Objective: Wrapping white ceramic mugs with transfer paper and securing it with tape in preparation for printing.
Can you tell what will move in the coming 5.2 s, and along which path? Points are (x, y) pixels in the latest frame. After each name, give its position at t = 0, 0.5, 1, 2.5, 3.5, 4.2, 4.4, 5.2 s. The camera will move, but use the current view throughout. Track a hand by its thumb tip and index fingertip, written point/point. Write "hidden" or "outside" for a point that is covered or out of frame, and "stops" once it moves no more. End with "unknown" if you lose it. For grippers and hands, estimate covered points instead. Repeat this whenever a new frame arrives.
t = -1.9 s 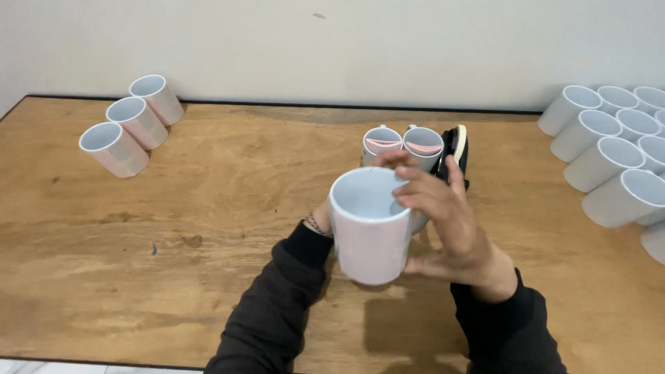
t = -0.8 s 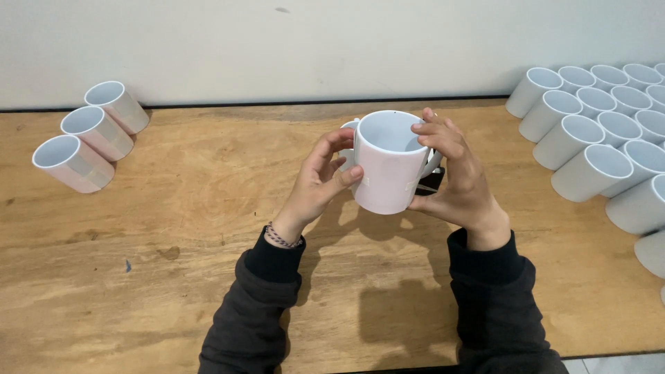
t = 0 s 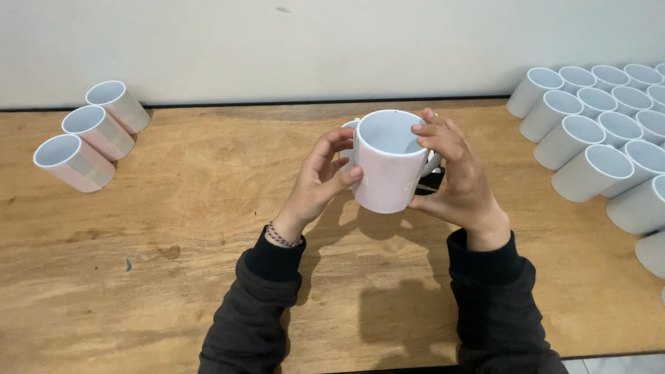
white mug wrapped in pink paper: (389, 161) (387, 157) (380, 158) (149, 309) outside outside outside (17, 200)
left hand: (361, 171)/(355, 129) (351, 162)/(353, 127) (350, 160)/(350, 126) (160, 277)/(182, 273) (21, 242)/(32, 234) (12, 217)/(12, 215) (21, 213)/(22, 210) (71, 220)/(42, 212)
right hand: (387, 196)/(420, 143) (381, 188)/(415, 140) (387, 186)/(416, 124) (269, 273)/(246, 201) (69, 269)/(71, 214) (38, 242)/(44, 183) (52, 237)/(57, 183) (51, 231)/(72, 178)

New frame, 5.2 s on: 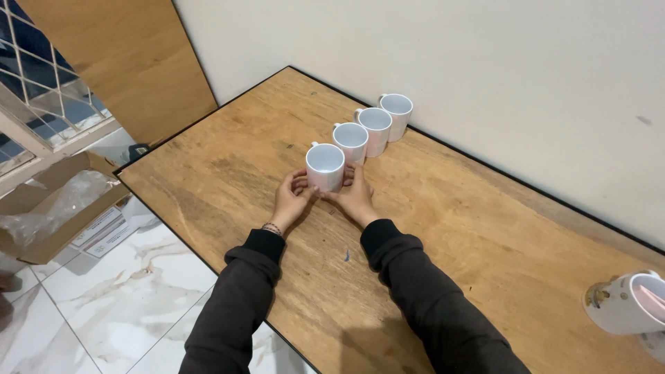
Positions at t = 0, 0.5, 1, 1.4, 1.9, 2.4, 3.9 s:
white mug wrapped in pink paper: (325, 167) (330, 167) (402, 195) stops
left hand: (319, 188)/(306, 170) (323, 187)/(309, 168) (365, 254)/(369, 246) (545, 342)/(542, 318) (642, 286)/(578, 266) (643, 335)/(633, 332) outside
right hand: (318, 196)/(347, 163) (326, 198)/(359, 164) (420, 284)/(415, 250) (553, 332)/(554, 298) (610, 317)/(653, 309) outside outside

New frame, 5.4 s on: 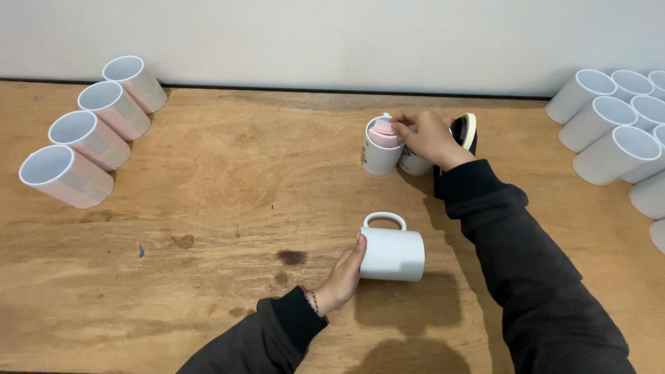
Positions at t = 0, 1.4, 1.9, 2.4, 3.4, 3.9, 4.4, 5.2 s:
white ceramic mug: (392, 255) (399, 258) (398, 255) (407, 248) (404, 248) (412, 245) stops
pink transfer paper sheet: (383, 129) (399, 260) (388, 254) (398, 256) (395, 261) (398, 261) (397, 262) (397, 268)
left hand: (361, 236)/(391, 245) (384, 253)/(391, 255) (391, 259)/(390, 265) (383, 245)/(403, 253) (373, 246)/(394, 255) (395, 285)/(392, 242) (387, 283)/(387, 239) (388, 289)/(386, 249)
right hand: (395, 123)/(390, 127) (375, 251)/(351, 231) (407, 281)/(407, 248) (416, 271)/(417, 238) (414, 279)/(417, 245) (416, 279)/(417, 244) (415, 279)/(417, 241) (414, 289)/(418, 251)

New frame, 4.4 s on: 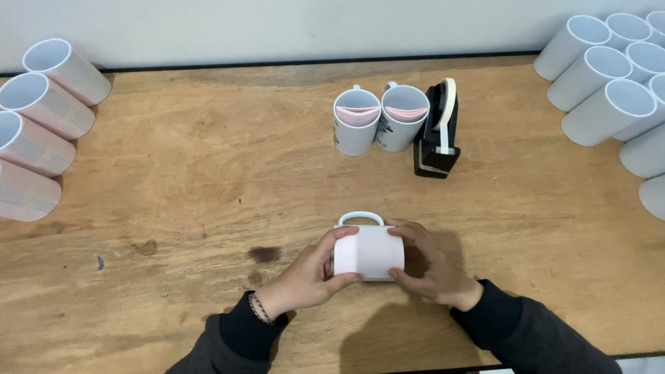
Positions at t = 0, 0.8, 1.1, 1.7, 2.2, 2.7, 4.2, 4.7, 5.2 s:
pink transfer paper sheet: (369, 256) (368, 263) (367, 263) (368, 263) (369, 265) (366, 265) (370, 270) stops
left hand: (358, 279)/(358, 231) (358, 287)/(355, 243) (358, 285)/(354, 244) (357, 285)/(355, 248) (356, 287)/(357, 244) (353, 290)/(355, 246) (357, 293)/(359, 252) stops
right hand: (389, 272)/(388, 232) (388, 283)/(389, 244) (389, 280)/(389, 241) (391, 279)/(393, 241) (392, 285)/(394, 244) (390, 285)/(391, 251) (394, 291)/(395, 250) stops

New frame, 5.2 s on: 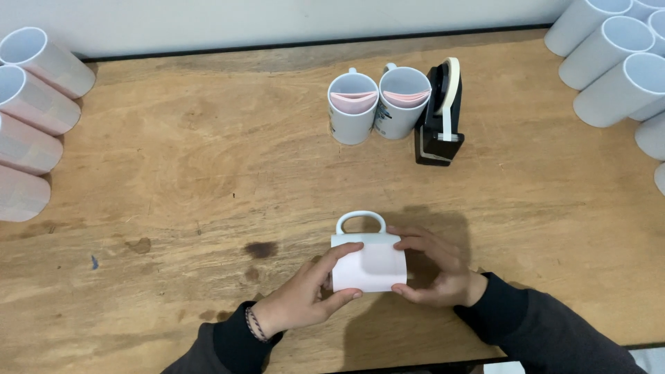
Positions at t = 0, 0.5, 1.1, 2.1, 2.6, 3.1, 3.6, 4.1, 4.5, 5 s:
right hand: (391, 288)/(396, 247) (390, 291)/(396, 249) (390, 292)/(396, 248) (392, 292)/(396, 249) (391, 292)/(395, 250) (394, 297)/(395, 251) (396, 299)/(396, 245) (397, 298)/(396, 246) (395, 300)/(394, 247) (467, 163)/(461, 151)

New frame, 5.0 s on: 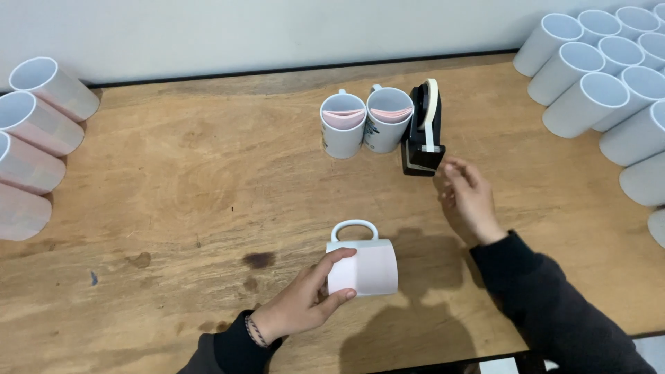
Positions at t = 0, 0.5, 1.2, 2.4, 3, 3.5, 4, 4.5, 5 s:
small piece of tape: hidden hidden (433, 155) (431, 153) (410, 186) (362, 241) (360, 241) (361, 244) (368, 246)
right hand: (449, 169)/(443, 159) (435, 135)/(432, 142) (433, 149)/(437, 153) (435, 155)/(436, 160) (416, 181)/(412, 184) (366, 236)/(365, 244) (362, 244)/(373, 219) (360, 251)/(355, 243) (387, 293)/(380, 247)

